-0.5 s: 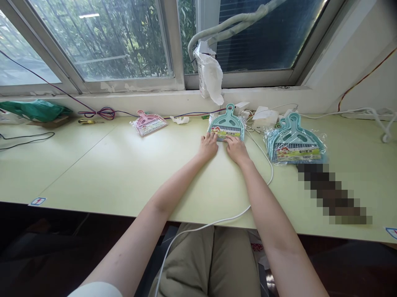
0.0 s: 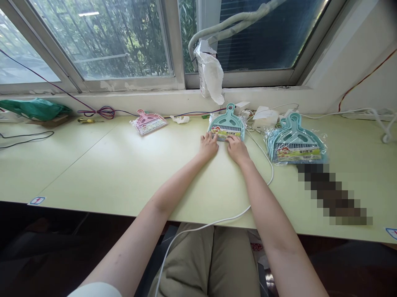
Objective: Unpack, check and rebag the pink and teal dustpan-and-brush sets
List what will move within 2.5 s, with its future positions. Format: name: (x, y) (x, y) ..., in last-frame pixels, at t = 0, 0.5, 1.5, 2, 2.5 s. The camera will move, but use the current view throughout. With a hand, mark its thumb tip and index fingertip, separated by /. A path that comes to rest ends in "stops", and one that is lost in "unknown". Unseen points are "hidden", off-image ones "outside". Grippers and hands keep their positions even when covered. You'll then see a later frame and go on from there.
right hand: (230, 144)/(224, 140) (236, 142)/(233, 139) stops

